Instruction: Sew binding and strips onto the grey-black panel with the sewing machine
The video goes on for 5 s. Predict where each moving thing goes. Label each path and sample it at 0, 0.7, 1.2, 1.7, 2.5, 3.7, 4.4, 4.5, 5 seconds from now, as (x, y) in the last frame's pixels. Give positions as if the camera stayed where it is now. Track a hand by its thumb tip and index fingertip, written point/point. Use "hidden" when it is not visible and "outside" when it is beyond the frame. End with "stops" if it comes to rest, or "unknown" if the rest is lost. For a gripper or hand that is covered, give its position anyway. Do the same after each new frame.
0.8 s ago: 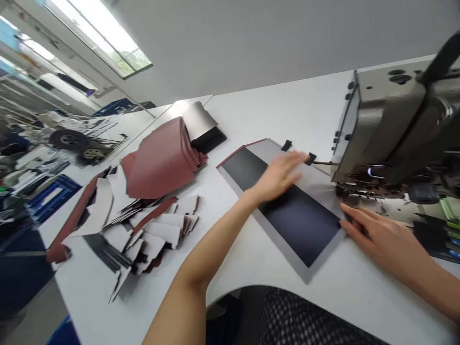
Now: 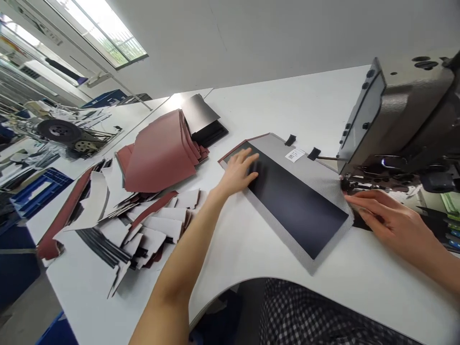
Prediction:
grey-black panel with maroon back: (291, 194) (284, 189) (282, 187) (281, 187) (281, 183) (280, 172) (274, 188) stops
left hand: (260, 174)/(260, 160) (351, 244)/(334, 220) (340, 233)/(341, 220) (341, 230)/(340, 218) (340, 228)/(340, 219) (341, 198)/(341, 198) (333, 194)/(348, 195) (320, 188)/(334, 185) (273, 198)/(277, 187)
right hand: (361, 211)/(345, 201) (352, 214)/(346, 219) (348, 208)/(346, 204) (351, 212)/(349, 217) (361, 224)/(344, 213) (359, 200)/(344, 194) (352, 210)/(347, 204) (350, 216)/(348, 208) (353, 221)/(345, 210)

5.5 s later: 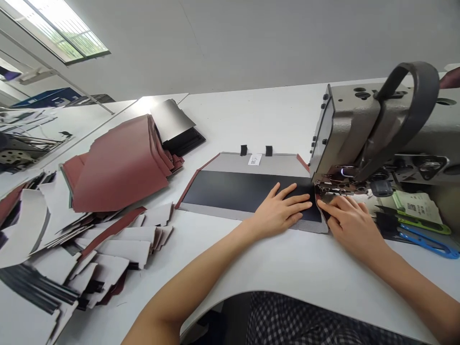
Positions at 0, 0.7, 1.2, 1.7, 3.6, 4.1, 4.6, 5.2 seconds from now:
grey-black panel with maroon back: (252, 190) (254, 183) (255, 170) (256, 165) (249, 308) outside outside (247, 286)
long white strip with black edge: hidden hidden hidden hidden hidden outside outside (281, 280)
left hand: (301, 215)/(311, 205) (294, 209)/(317, 207) (298, 192)/(313, 196) (298, 182)/(309, 185) (225, 203)/(225, 187) outside unknown
right hand: (333, 213)/(317, 204) (322, 213)/(319, 217) (333, 209)/(315, 204) (331, 210)/(315, 206) unknown

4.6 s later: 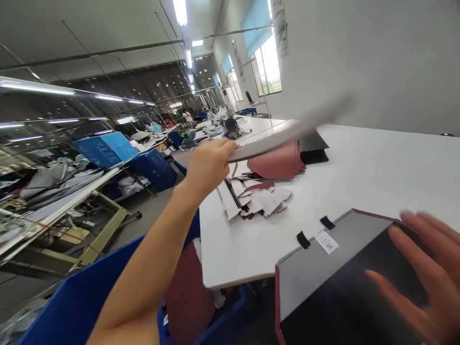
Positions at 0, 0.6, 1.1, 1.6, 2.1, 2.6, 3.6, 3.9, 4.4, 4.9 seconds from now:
grey-black panel with maroon back: (356, 297) (334, 284) (346, 278) (360, 279) (366, 280) (371, 280) (358, 280) (360, 280) (357, 280) (365, 286)
long white strip with black edge: (262, 142) (376, 315) (376, 303) (402, 311) (405, 312) (409, 313) (397, 312) (401, 315) (399, 316) (414, 331)
left hand: (230, 150)/(235, 152) (428, 291)/(443, 299) (431, 266)/(446, 272) (432, 273)/(456, 280) (428, 269)/(448, 273) (428, 269)/(455, 274) (431, 270)/(451, 273) (430, 271)/(450, 270) (424, 267)/(451, 272) (455, 280)/outside
right hand: (360, 255)/(403, 221) (386, 314)/(383, 291) (418, 330)/(394, 307) outside/(408, 326) (427, 338)/(411, 336) (442, 336)/(413, 325) (437, 340)/(411, 322) (440, 337)/(414, 320) (440, 340)/(414, 319) outside/(443, 335)

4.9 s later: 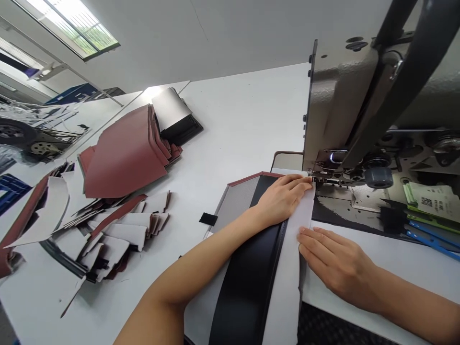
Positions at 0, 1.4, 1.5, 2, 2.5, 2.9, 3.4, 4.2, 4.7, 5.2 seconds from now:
grey-black panel with maroon back: (248, 261) (252, 257) (252, 258) (253, 259) (255, 245) (255, 244) (258, 234) (263, 217) (264, 216) (267, 197)
long white strip with black edge: (287, 264) (290, 257) (290, 259) (293, 262) (293, 249) (292, 255) (294, 247) (298, 236) (298, 234) (299, 217)
left hand: (302, 194)/(313, 190) (299, 186)/(312, 186) (300, 186)/(311, 186) (303, 205)/(313, 202) (304, 191)/(312, 192) (302, 219)/(312, 211) (303, 215)/(313, 206) (300, 233)/(310, 220) (296, 241)/(309, 228) (299, 211)/(312, 205)
right hand: (317, 254)/(301, 249) (316, 243)/(301, 240) (317, 244)/(302, 241) (315, 249)/(301, 248) (321, 230)/(304, 231) (318, 267)/(303, 266) (321, 250)/(304, 250) (320, 284)/(305, 282) (318, 274)/(304, 278) (325, 243)/(308, 245)

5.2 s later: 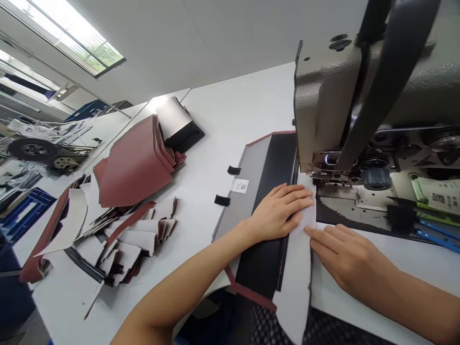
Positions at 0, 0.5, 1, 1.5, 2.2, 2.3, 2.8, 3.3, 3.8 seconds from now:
grey-black panel with maroon back: (267, 199) (272, 187) (272, 187) (274, 173) (272, 159) (273, 158) (273, 159) (277, 146) (278, 145)
long white strip with black edge: (300, 218) (302, 207) (304, 201) (304, 186) (304, 180) stops
left hand: (300, 213)/(314, 206) (299, 194)/(312, 190) (291, 231)/(309, 219) (293, 212)/(312, 205) (303, 238)/(318, 212) (296, 232)/(313, 218) (300, 228)/(310, 226) (301, 205)/(311, 206) (303, 210)/(308, 212)
right hand: (328, 245)/(311, 247) (323, 241)/(312, 237) (323, 264)/(307, 262) (327, 245)/(309, 236) (325, 244)/(315, 244) (324, 244)/(314, 243) (327, 234)/(319, 239) (331, 214)/(317, 215) (331, 211)/(312, 207)

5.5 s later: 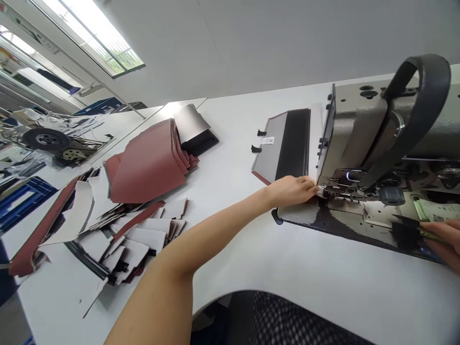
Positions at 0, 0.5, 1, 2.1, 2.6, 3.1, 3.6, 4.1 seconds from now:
grey-black panel with maroon back: (289, 146) (226, 223) (217, 327) outside outside (208, 333) (206, 338) (206, 339)
long white strip with black edge: (315, 149) (252, 182) (262, 269) hidden hidden hidden hidden hidden
blue-handled thread snips: hidden hidden (326, 299) hidden (328, 319) (303, 245) (292, 235) (292, 236)
left hand: (306, 189)/(309, 190) (239, 250)/(252, 232) outside outside (275, 253)/(268, 228) (276, 237)/(280, 236) (271, 234)/(274, 241) (261, 241)/(263, 235)

